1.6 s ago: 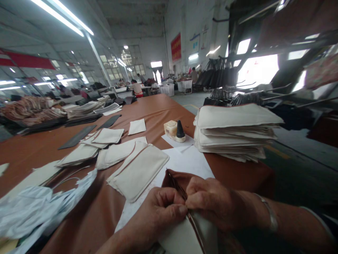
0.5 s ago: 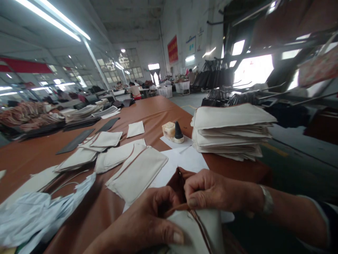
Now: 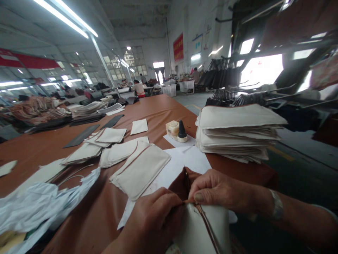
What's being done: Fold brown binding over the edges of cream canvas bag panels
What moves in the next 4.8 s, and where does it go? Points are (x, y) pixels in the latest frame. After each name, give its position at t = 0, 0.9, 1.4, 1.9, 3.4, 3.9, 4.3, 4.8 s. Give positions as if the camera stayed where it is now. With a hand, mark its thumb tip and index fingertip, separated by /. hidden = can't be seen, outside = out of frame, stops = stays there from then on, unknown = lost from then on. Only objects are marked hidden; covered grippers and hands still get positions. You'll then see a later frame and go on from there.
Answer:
cream canvas pouch with brown binding: (201, 222) (203, 226) (205, 227) (199, 223) (202, 231) (204, 235) (208, 216) (168, 223)
left hand: (176, 207)/(181, 207) (182, 210)/(185, 209) (178, 206)/(184, 215) (171, 200)/(180, 205) (187, 212)/(179, 221) (204, 216)/(188, 229) (163, 216)/(148, 223) (163, 199)/(152, 207)
right hand: (194, 199)/(193, 210) (196, 201)/(189, 208) (190, 201)/(199, 211) (191, 197)/(196, 207) (201, 208)/(202, 215) (201, 219)/(206, 221) (209, 164)/(212, 170) (170, 212)/(171, 203)

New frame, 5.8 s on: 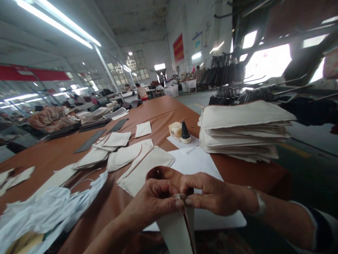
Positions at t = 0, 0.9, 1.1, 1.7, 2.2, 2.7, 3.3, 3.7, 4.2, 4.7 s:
cream canvas pouch with brown binding: (176, 219) (187, 220) (187, 223) (193, 226) (191, 226) (189, 229) (191, 231) (191, 232) (187, 234) (195, 221)
left hand: (184, 204)/(177, 205) (191, 199)/(181, 207) (188, 203)/(182, 208) (189, 211)/(183, 217) (194, 210)/(184, 216) (176, 213)/(176, 215) (176, 217)/(180, 224) (174, 222)/(178, 213) (173, 208)/(177, 205) (177, 192)/(177, 202)
right hand: (188, 205)/(188, 203) (187, 202)/(188, 201) (191, 204)/(187, 209) (193, 192)/(195, 206) (192, 200)/(198, 211) (192, 211)/(189, 215) (187, 211)/(190, 222) (190, 212)/(190, 217) (192, 215)/(192, 218) (192, 186)/(186, 171)

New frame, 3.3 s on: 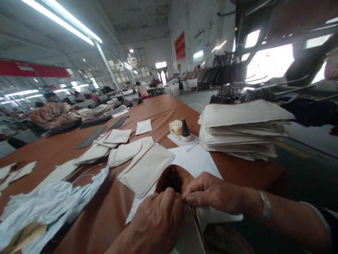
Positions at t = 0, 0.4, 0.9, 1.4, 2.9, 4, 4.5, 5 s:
cream canvas pouch with brown binding: (190, 219) (190, 220) (186, 221) (194, 210) (244, 111) stops
cream canvas pouch with brown binding: (147, 168) (147, 168) (147, 168) (147, 168) (175, 174) (181, 203) (178, 208) (186, 211)
left hand: (176, 207)/(179, 213) (174, 211)/(178, 203) (173, 198)/(177, 196) (177, 184)/(177, 193) (169, 192)/(173, 192) (187, 193)/(184, 193) (182, 186)/(179, 197) (187, 188)/(179, 199)
right hand: (187, 200)/(189, 211) (190, 201)/(189, 207) (191, 204)/(191, 208) (192, 178)/(186, 165) (193, 156)/(188, 168) (184, 177)/(182, 177) (184, 180)/(186, 187) (182, 190)/(183, 188)

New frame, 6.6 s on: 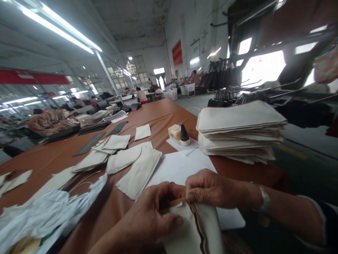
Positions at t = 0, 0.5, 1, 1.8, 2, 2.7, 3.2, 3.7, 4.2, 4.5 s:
cream canvas pouch with brown binding: (194, 226) (189, 229) (186, 196) (169, 205) (163, 214) (179, 219) (183, 221) (184, 221) (187, 224) (184, 224)
left hand: (183, 222)/(183, 207) (188, 206)/(180, 218) (156, 216)/(141, 219) (144, 221)/(147, 210) (155, 207)/(160, 202) (182, 200)/(173, 205) (185, 203)/(176, 208) (181, 199)/(176, 207) (184, 202)/(180, 206) (187, 198)/(179, 207)
right hand: (187, 199)/(195, 207) (187, 209)/(191, 212) (198, 176)/(204, 179) (180, 179)/(186, 180) (184, 180)/(184, 177) (182, 198)/(185, 201) (179, 208)/(182, 196) (183, 198)/(182, 198) (187, 207)/(185, 213) (193, 203)/(186, 204)

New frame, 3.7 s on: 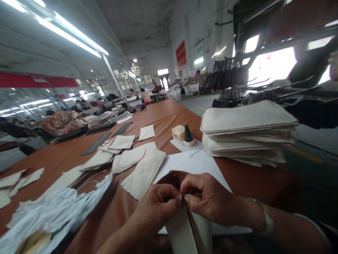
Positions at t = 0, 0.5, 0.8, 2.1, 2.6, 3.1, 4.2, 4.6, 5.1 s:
cream canvas pouch with brown binding: (189, 223) (191, 226) (188, 227) (189, 222) (189, 226) (194, 226) (199, 229) (199, 230) (200, 234)
left hand: (186, 201)/(180, 209) (188, 204)/(184, 207) (191, 200)/(183, 209) (190, 203)/(187, 206) (192, 205)/(187, 211) (193, 207)/(185, 215) (181, 208)/(184, 213) (175, 204)/(180, 209) (187, 208)/(187, 216)
right hand: (187, 200)/(186, 200) (191, 209)/(189, 215) (197, 205)/(190, 206) (201, 206)/(197, 209) (199, 211)/(203, 218) (194, 208)/(203, 213) (189, 205)/(196, 215) (192, 206)/(196, 213) (191, 205)/(200, 215)

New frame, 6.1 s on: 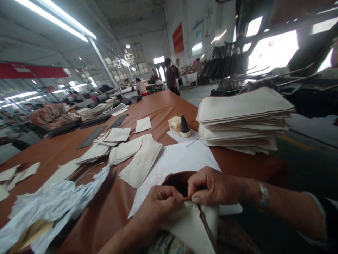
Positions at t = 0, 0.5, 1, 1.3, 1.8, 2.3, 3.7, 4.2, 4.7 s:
cream canvas pouch with brown binding: (193, 217) (195, 218) (201, 205) (162, 202) (173, 202) (171, 200) (188, 176) (224, 77) hidden
left hand: (185, 198)/(181, 207) (189, 202)/(183, 210) (175, 203)/(167, 204) (212, 214)/(212, 202) (143, 153)/(160, 169) (165, 192)/(163, 174) (180, 168)/(178, 174) (149, 148)/(143, 138) (153, 166)/(149, 166)
right hand: (195, 202)/(192, 204) (194, 203)/(194, 204) (206, 179)/(206, 179) (177, 183)/(191, 193) (175, 192)/(171, 194) (181, 180)/(181, 179) (194, 170)/(186, 148) (259, 63)/(254, 71) unknown

